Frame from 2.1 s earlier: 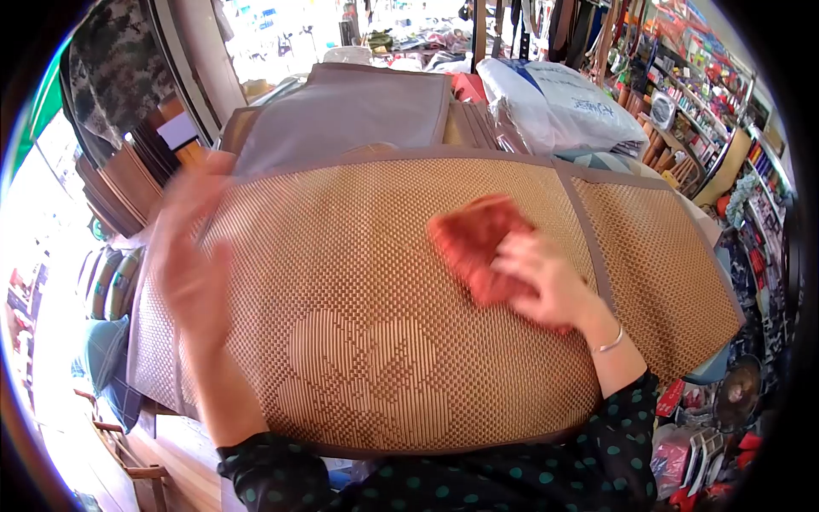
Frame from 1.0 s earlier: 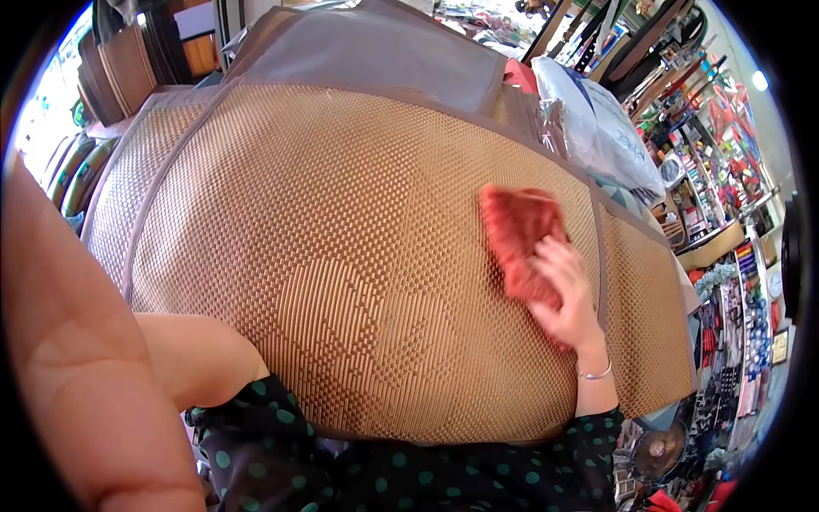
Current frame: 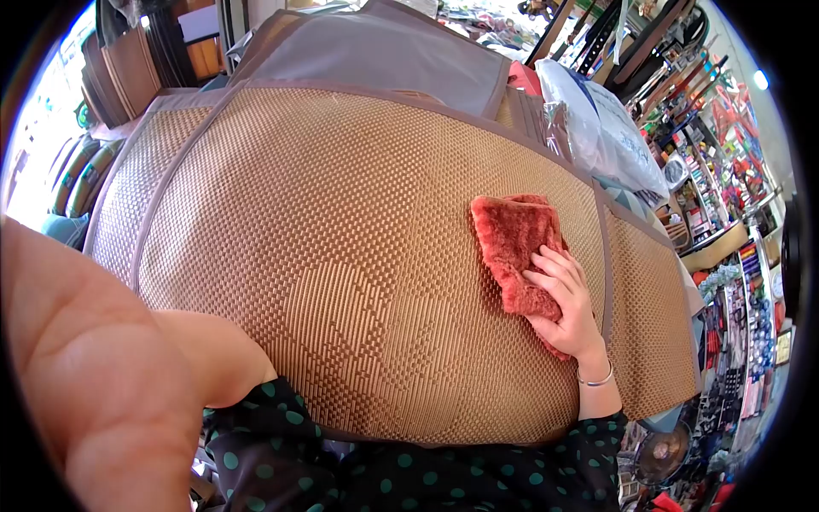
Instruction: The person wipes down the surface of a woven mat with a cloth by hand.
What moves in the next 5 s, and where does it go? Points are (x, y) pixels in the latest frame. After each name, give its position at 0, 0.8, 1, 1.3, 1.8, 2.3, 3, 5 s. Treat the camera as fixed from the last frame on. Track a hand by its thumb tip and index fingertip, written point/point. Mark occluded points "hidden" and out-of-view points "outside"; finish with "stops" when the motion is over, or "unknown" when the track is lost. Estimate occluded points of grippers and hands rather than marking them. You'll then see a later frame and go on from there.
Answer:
red fuzzy cloth: (521, 256) (521, 257) (521, 259) (520, 260) (557, 228) (471, 301) (468, 307) (556, 233)

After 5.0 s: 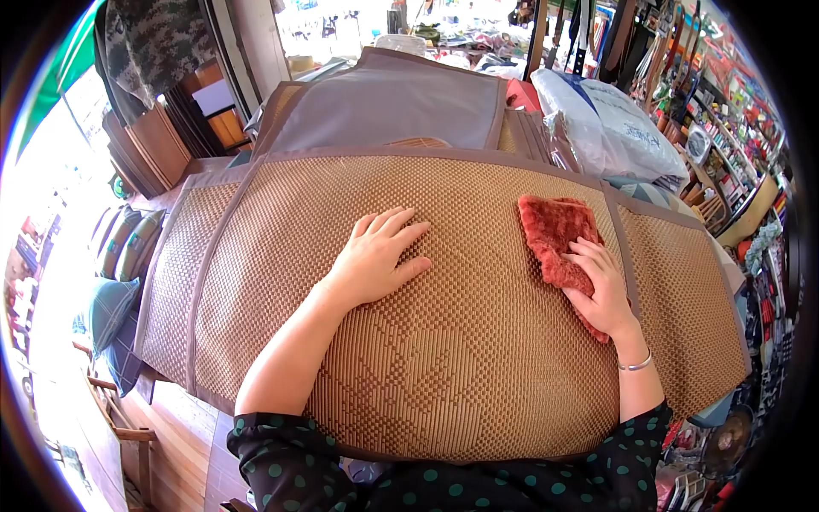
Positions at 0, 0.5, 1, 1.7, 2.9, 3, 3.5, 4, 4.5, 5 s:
red fuzzy cloth: (562, 248) (562, 249) (562, 248) (523, 275) (481, 330) (489, 319) (519, 282) (597, 238) (495, 311) (497, 310)
right hand: (567, 291)/(568, 256) (567, 292)/(568, 256) (567, 290)/(569, 257) (546, 329)/(538, 293) (520, 384)/(500, 354) (526, 367)/(508, 337) (537, 341)/(530, 308) (587, 268)/(595, 239) (530, 365)/(515, 332) (524, 372)/(512, 339)

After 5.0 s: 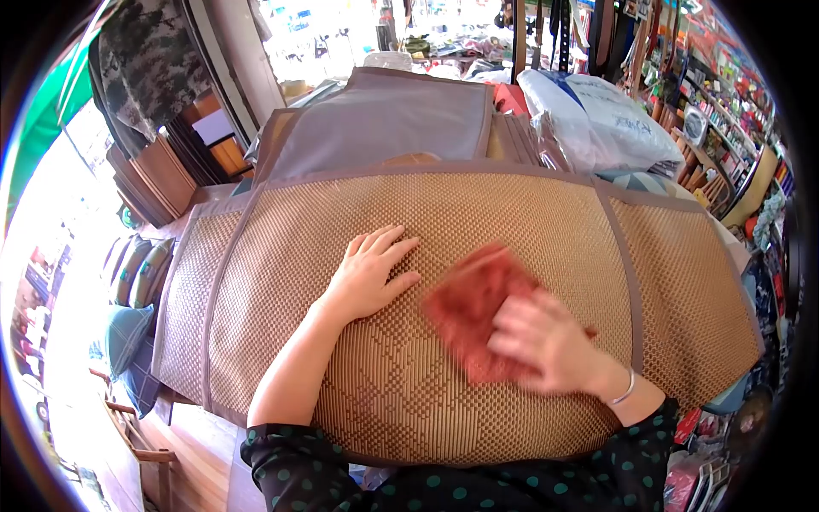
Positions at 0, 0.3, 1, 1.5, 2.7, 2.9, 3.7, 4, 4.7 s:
red fuzzy cloth: (488, 315) (542, 254) (519, 272) (468, 349) (569, 246) (479, 330) (467, 352) (559, 245) (567, 241)
right hand: (520, 374)/(504, 342) (556, 297)/(551, 259) (546, 323)/(535, 286) (512, 403)/(488, 374) (566, 289)/(569, 257) (517, 385)/(499, 356) (510, 404)/(487, 376) (563, 286)/(566, 250) (565, 281)/(566, 247)

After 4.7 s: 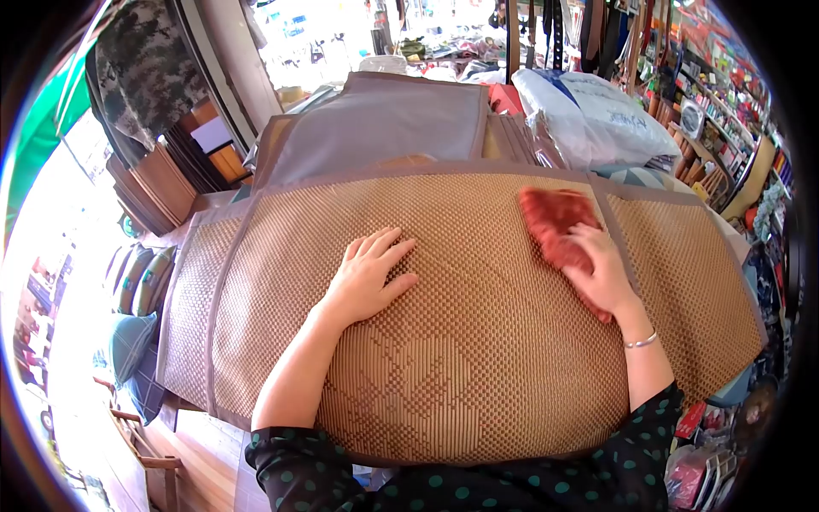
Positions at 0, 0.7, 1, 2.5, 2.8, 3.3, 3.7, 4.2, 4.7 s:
red fuzzy cloth: (563, 237) (552, 239) (535, 258) (559, 257) (535, 328) (490, 394) (585, 295) (460, 343) (509, 290)
right hand: (563, 277)/(563, 243) (561, 281)/(561, 247) (538, 319)/(532, 284) (567, 303)/(567, 270) (562, 386)/(552, 355) (530, 445)/(515, 420) (590, 338)/(596, 304) (500, 393)/(484, 370) (539, 343)/(523, 312)

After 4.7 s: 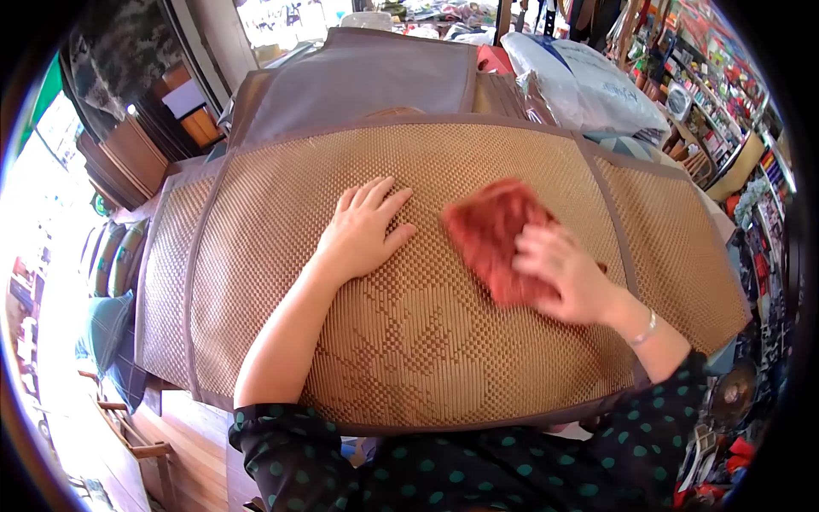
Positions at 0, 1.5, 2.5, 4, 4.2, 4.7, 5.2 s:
red fuzzy cloth: (505, 243) (372, 312) (492, 151) (353, 194) (421, 256) (352, 207) (338, 184)
left hand: (411, 228)/(404, 188) (324, 190)/(307, 164) (320, 197)/(310, 173) (372, 222)/(358, 172) (427, 319)/(455, 266) (371, 257)/(375, 204) (356, 218)/(349, 173)
right hand: (536, 299)/(521, 265) (433, 350)/(399, 333) (493, 175)/(495, 150) unknown

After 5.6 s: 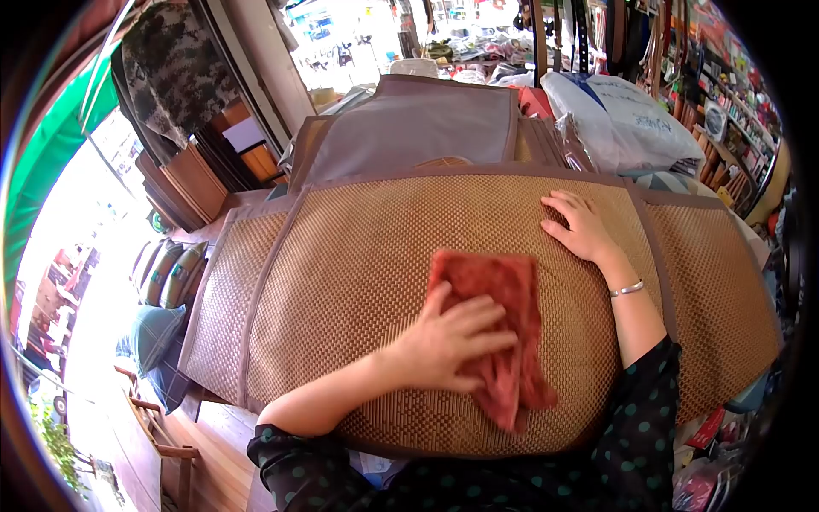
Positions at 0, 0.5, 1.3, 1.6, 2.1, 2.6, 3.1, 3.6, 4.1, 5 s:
red fuzzy cloth: (493, 330) (490, 319) (467, 298) (461, 290) (452, 275) (452, 259) (527, 362) (498, 307) (406, 227) (516, 328)
left hand: (474, 378)/(508, 336) (477, 372)/(510, 327) (467, 361)/(485, 272) (462, 327)/(470, 267) (455, 317)/(485, 276) (462, 298)/(477, 253) (513, 415)/(550, 389) (499, 358)/(528, 325) (425, 254)/(422, 221) (504, 381)/(546, 346)

